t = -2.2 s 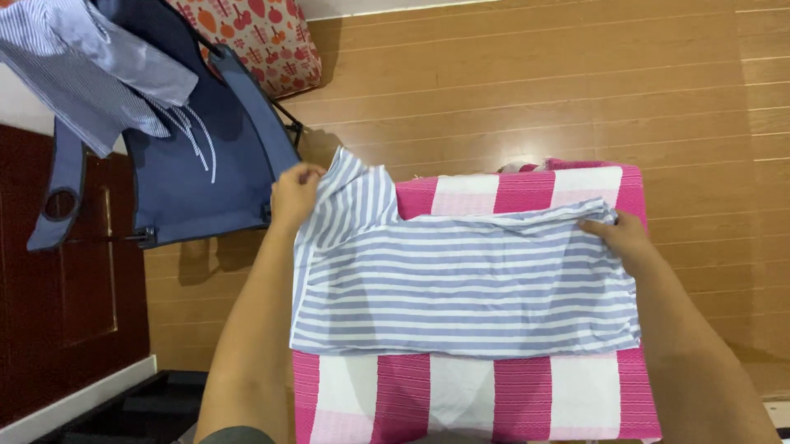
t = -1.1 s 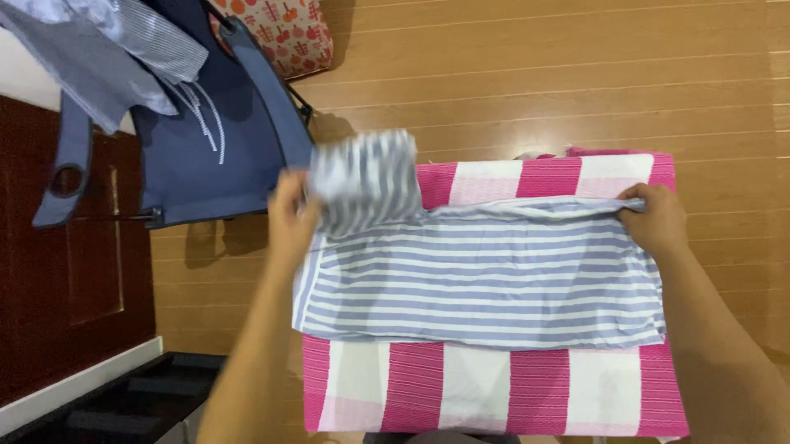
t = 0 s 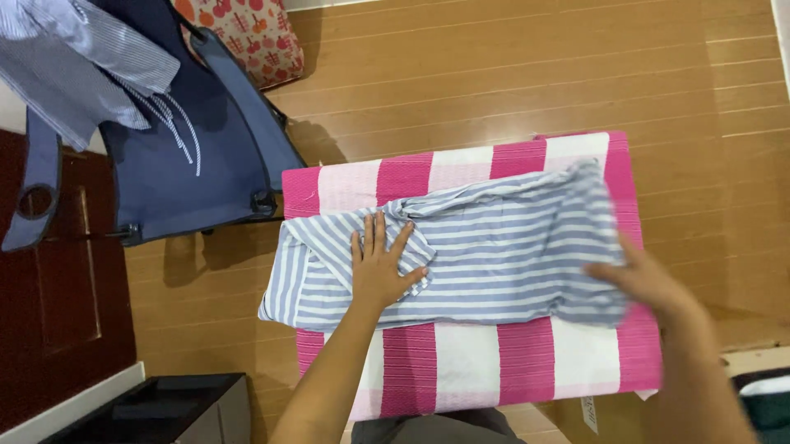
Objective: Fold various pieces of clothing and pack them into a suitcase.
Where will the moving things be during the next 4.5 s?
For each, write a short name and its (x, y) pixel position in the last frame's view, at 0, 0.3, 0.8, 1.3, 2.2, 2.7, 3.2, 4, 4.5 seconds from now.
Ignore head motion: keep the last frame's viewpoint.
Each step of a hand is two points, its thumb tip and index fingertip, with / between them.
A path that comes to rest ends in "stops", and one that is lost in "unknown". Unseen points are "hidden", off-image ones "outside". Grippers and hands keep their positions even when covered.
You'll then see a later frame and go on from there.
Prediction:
light blue and white wide-striped shirt: (451, 253) (411, 257) (410, 250) (513, 261) (436, 255) (444, 286) (568, 430) outside outside
left hand: (427, 271)/(410, 223) (411, 267)/(405, 227) (423, 280)/(413, 241) (489, 295)/(485, 264) (410, 286)/(408, 254) (434, 273)/(449, 262) (527, 353)/(547, 358) outside outside
right hand: (584, 266)/(598, 238) (417, 299)/(420, 247) (487, 247)/(497, 240) (601, 281)/(606, 269) (467, 262)/(475, 250) (469, 346)/(481, 303) outside outside outside

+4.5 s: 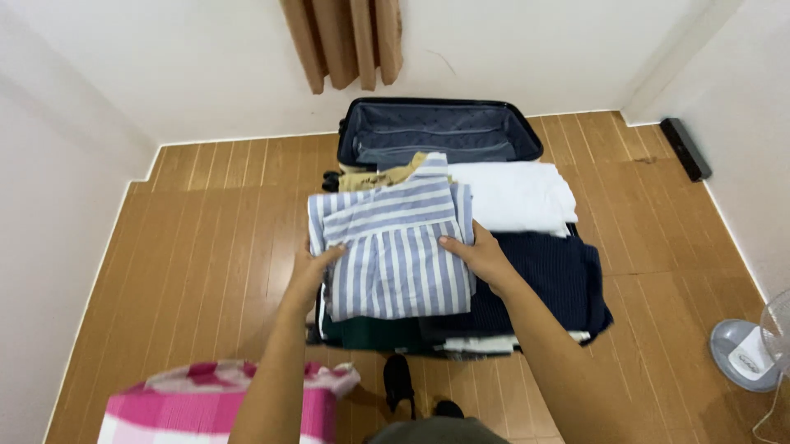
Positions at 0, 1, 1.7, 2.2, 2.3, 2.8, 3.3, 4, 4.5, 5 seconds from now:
light blue and white wide-striped shirt: (393, 247) (379, 222) (371, 222) stops
left hand: (345, 249)/(333, 221) (393, 255)/(392, 218) (305, 353)/(272, 337) outside outside outside outside unknown
right hand: (443, 241)/(457, 221) (393, 251)/(395, 207) (362, 285)/(343, 247) outside outside outside outside outside outside outside

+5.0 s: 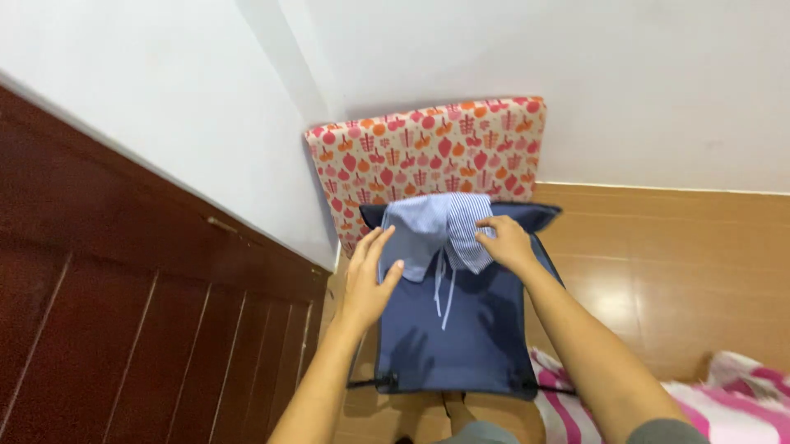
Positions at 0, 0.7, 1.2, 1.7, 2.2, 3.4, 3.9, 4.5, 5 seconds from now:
blue pinstriped shirt with ties: (438, 231) (444, 189) (532, 273) outside outside outside outside outside outside
left hand: (401, 264)/(390, 228) (401, 248)/(392, 215) (521, 243)/(524, 227) outside outside outside outside (771, 394)/outside (691, 359)/(659, 330)
right hand: (474, 236)/(477, 224) (460, 183)/(466, 167) (559, 304)/(554, 281) outside outside unknown

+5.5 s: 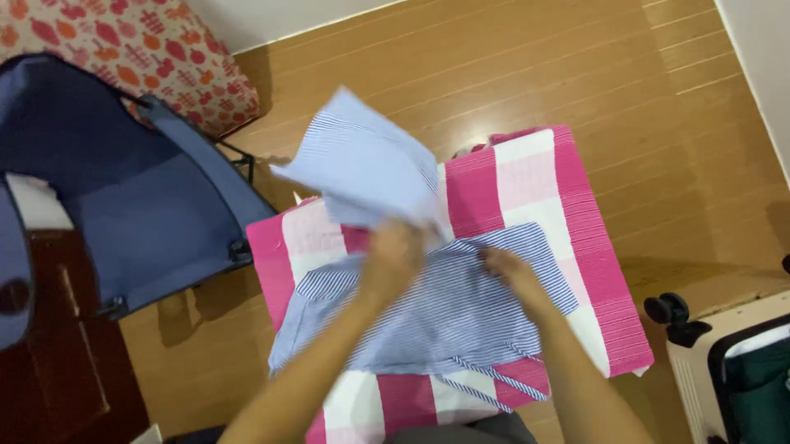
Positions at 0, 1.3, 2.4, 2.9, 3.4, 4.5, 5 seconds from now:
blue pinstriped shirt with ties: (413, 277) (423, 290) (446, 281) (447, 287) (439, 293) (445, 291) (435, 287)
left hand: (420, 239)/(422, 235) (525, 308)/(544, 287) (347, 282)/(341, 275) (319, 266)/(333, 269) (327, 275)/(359, 267) (467, 319)/(466, 276) (443, 352)/(448, 296)
right hand: (490, 258)/(481, 253) (567, 281)/(543, 280) (571, 274)/(580, 264) (592, 297)/(584, 290) (590, 300)/(584, 294) (570, 296)/(577, 274) (558, 287)/(564, 291)

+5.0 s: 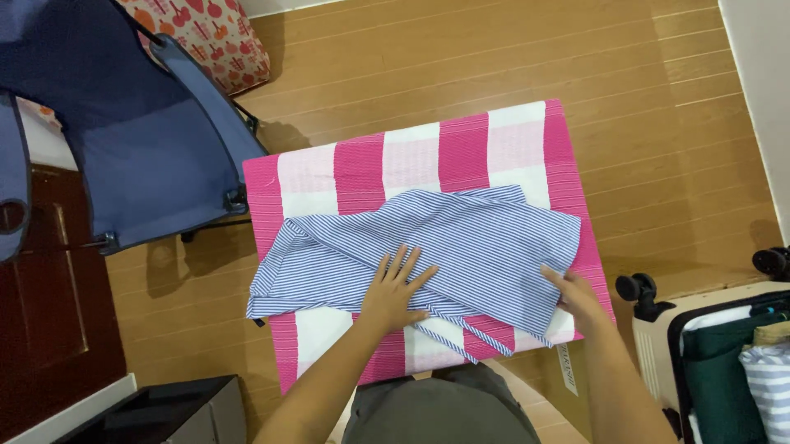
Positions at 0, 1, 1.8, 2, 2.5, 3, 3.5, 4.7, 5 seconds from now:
blue pinstriped shirt with ties: (426, 259) (390, 253) (423, 256) (483, 254) (394, 263) (407, 262) (410, 264) outside outside
left hand: (429, 319)/(438, 266) (388, 234)/(403, 234) (398, 260)/(389, 238) (408, 270)/(401, 245) (363, 257)/(355, 250) (368, 233)/(367, 220) (389, 279)/(385, 255) (621, 420)/(630, 431) outside
right hand: (544, 267)/(549, 273) (430, 290)/(433, 237) (496, 248)/(499, 244) (548, 249)/(554, 241) (423, 256)/(446, 230) (425, 208)/(443, 201) (431, 256)/(443, 240) outside outside

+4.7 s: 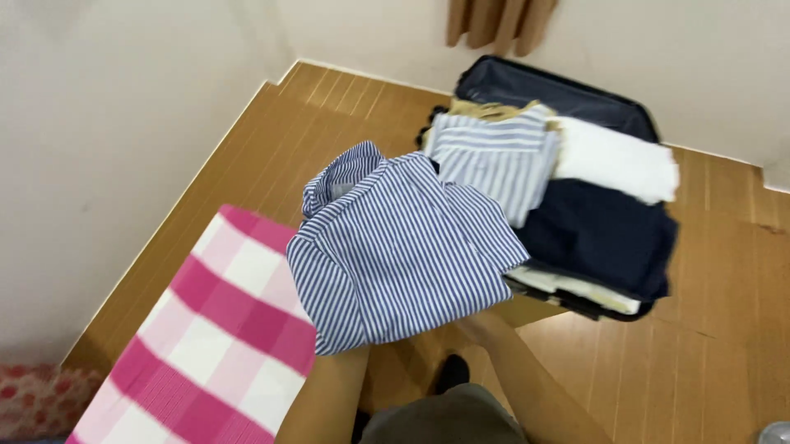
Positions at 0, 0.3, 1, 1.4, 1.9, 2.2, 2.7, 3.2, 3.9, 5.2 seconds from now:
blue pinstriped shirt with ties: (401, 247) (468, 272) (571, 180) (561, 190) (556, 200) (549, 206) (556, 200) (569, 208) (565, 218) (581, 212)
left hand: (351, 276)/(380, 274) (400, 246)/(426, 250) (504, 177)/(530, 199) (494, 157)/(519, 186) (552, 159)/(556, 141) (535, 172)/(534, 169) (517, 172)/(535, 171) (571, 186)/(577, 157) (565, 185)/(564, 167) (597, 182)/(594, 153)
right hand: (521, 262)/(515, 254) (597, 270)/(586, 263) (652, 216)/(635, 214) (659, 249)/(645, 248) (560, 292)/(553, 298) (606, 249)/(624, 229) (616, 187)/(620, 154) (582, 165)/(586, 181) (571, 173)/(568, 160) (659, 219)/(664, 192)

